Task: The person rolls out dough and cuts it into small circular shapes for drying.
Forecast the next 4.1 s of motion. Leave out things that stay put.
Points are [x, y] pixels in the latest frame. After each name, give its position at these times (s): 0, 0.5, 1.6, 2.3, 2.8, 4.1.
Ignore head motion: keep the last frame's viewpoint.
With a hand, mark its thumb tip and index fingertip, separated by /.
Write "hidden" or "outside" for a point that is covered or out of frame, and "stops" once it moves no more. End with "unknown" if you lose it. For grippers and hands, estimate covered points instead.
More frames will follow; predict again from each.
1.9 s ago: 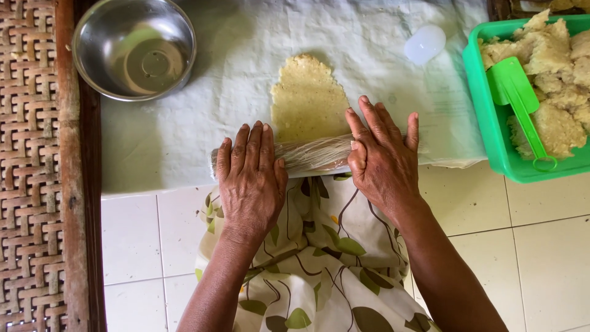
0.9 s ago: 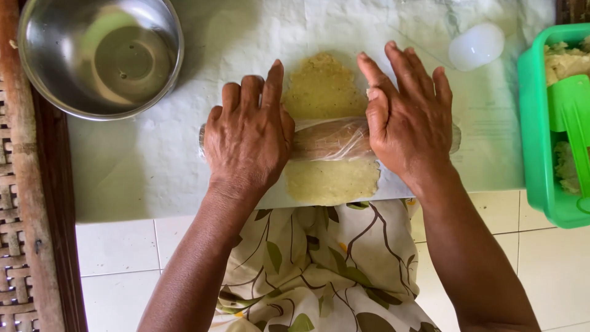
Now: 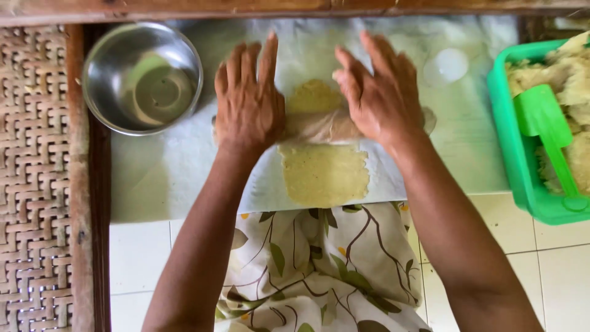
plastic-wrapped wooden rolling pin: [323, 126] [323, 175] [321, 98] [322, 85] [325, 99] [327, 128]
left hand: [269, 89]/[267, 35] [287, 193]/[270, 153] [270, 69]/[268, 9] [273, 54]/outside [277, 88]/[258, 62] [286, 77]/[274, 26]
right hand: [343, 76]/[342, 53] [343, 187]/[354, 139] [353, 65]/[346, 48] [353, 42]/[343, 35] [362, 74]/[354, 55] [342, 79]/[339, 53]

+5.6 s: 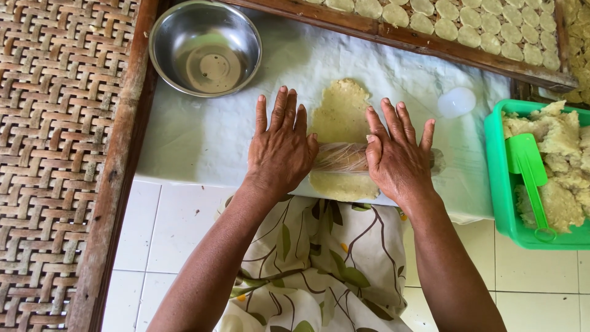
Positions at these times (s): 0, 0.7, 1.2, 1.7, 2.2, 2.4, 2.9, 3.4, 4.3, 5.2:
plastic-wrapped wooden rolling pin: [347, 158] [344, 167] [339, 181] [361, 163] [356, 187] [354, 178] [362, 128] [361, 153] [368, 119] [367, 80]
left hand: [313, 135]/[297, 105] [306, 155]/[294, 122] [301, 185]/[290, 141] [301, 172]/[313, 121] [315, 200]/[313, 154] [315, 166]/[307, 138] [319, 78]/[309, 79] [318, 130]/[306, 99] [322, 86]/[321, 59] [332, 34]/outside
right hand: [376, 138]/[372, 110] [371, 156]/[370, 127] [356, 185]/[374, 147] [377, 186]/[376, 143] [368, 204]/[380, 168] [373, 175]/[379, 161] [391, 90]/[389, 88] [375, 144]/[383, 119] [395, 101]/[391, 86] [391, 47]/[400, 19]

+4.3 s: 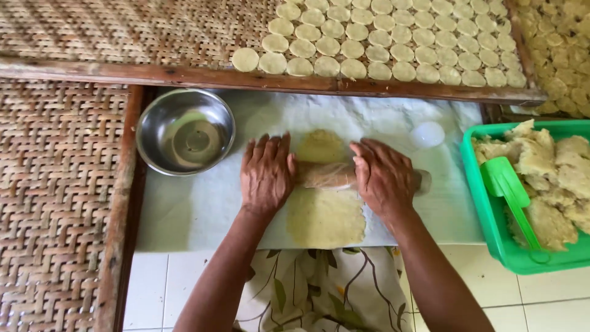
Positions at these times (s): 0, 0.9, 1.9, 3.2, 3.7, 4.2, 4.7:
plastic-wrapped wooden rolling pin: [338, 177] [332, 145] [340, 190] [332, 234] [330, 160] [332, 219] [335, 187]
left hand: [290, 155]/[285, 132] [292, 108]/[284, 64] [284, 219]/[277, 183] [283, 239]/[269, 202] [274, 109]/[266, 66] [301, 241]/[284, 198] [307, 197]/[291, 160]
right hand: [359, 158]/[354, 144] [347, 110]/[349, 86] [348, 203]/[348, 174] [355, 228]/[355, 198] [334, 113]/[339, 85] [339, 236]/[345, 199] [345, 195]/[345, 171]

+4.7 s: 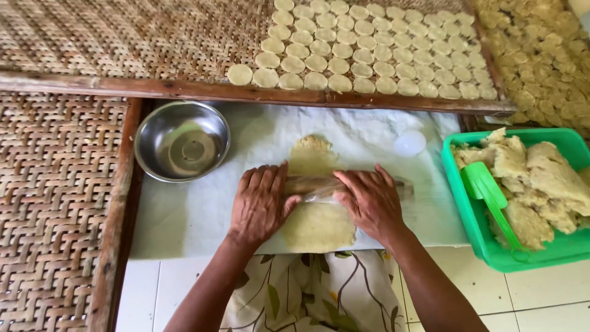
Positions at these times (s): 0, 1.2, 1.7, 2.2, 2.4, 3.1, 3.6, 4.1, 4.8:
plastic-wrapped wooden rolling pin: [327, 188] [329, 191] [323, 137] [325, 188] [327, 191] [399, 178] [411, 171] stops
small translucent plastic cup: [409, 144] [409, 144] [409, 144] [409, 144] [409, 144] [409, 144] [415, 132] [338, 139] [295, 151]
left hand: [300, 197]/[283, 160] [291, 211]/[279, 180] [293, 104]/[285, 64] [291, 200]/[280, 167] [285, 200]/[279, 168] [274, 202]/[274, 197] [269, 205]/[270, 191] [265, 213]/[269, 207] [267, 211]/[268, 204]
right hand: [337, 195]/[337, 171] [344, 205]/[350, 171] [332, 109]/[339, 77] [332, 207]/[340, 173] [340, 206]/[339, 170] [402, 208]/[419, 176] [417, 141]/[406, 121] [337, 150]/[330, 122] [299, 163]/[282, 141]

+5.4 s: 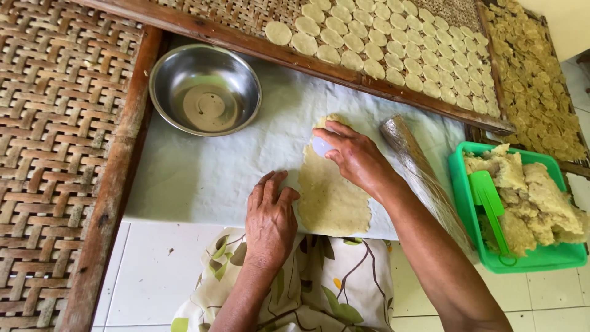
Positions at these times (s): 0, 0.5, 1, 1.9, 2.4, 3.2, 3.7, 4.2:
small translucent plastic cup: [324, 145] [324, 145] [356, 128] [351, 152] [351, 151] [352, 152] [322, 168] [319, 168]
right hand: [329, 153]/[316, 129] [329, 154]/[317, 128] [354, 141]/[349, 114] [354, 164]/[346, 137] [355, 163]/[346, 139] [356, 163]/[348, 137] [327, 182]/[314, 154] [327, 177]/[312, 152]

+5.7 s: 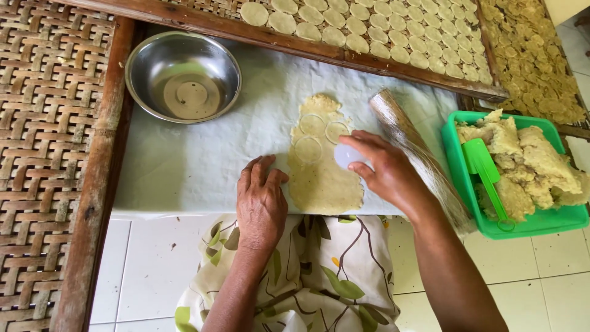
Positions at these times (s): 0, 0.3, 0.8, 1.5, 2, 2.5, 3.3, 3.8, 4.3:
small translucent plastic cup: [348, 155] [337, 157] [333, 153] [337, 153] [361, 137] [328, 173] [305, 173] stops
right hand: [351, 168]/[343, 138] [339, 169]/[331, 139] [334, 165]/[326, 136] [339, 165]/[328, 138] [358, 154]/[349, 126] [331, 186]/[320, 156] [311, 189]/[296, 159] stops

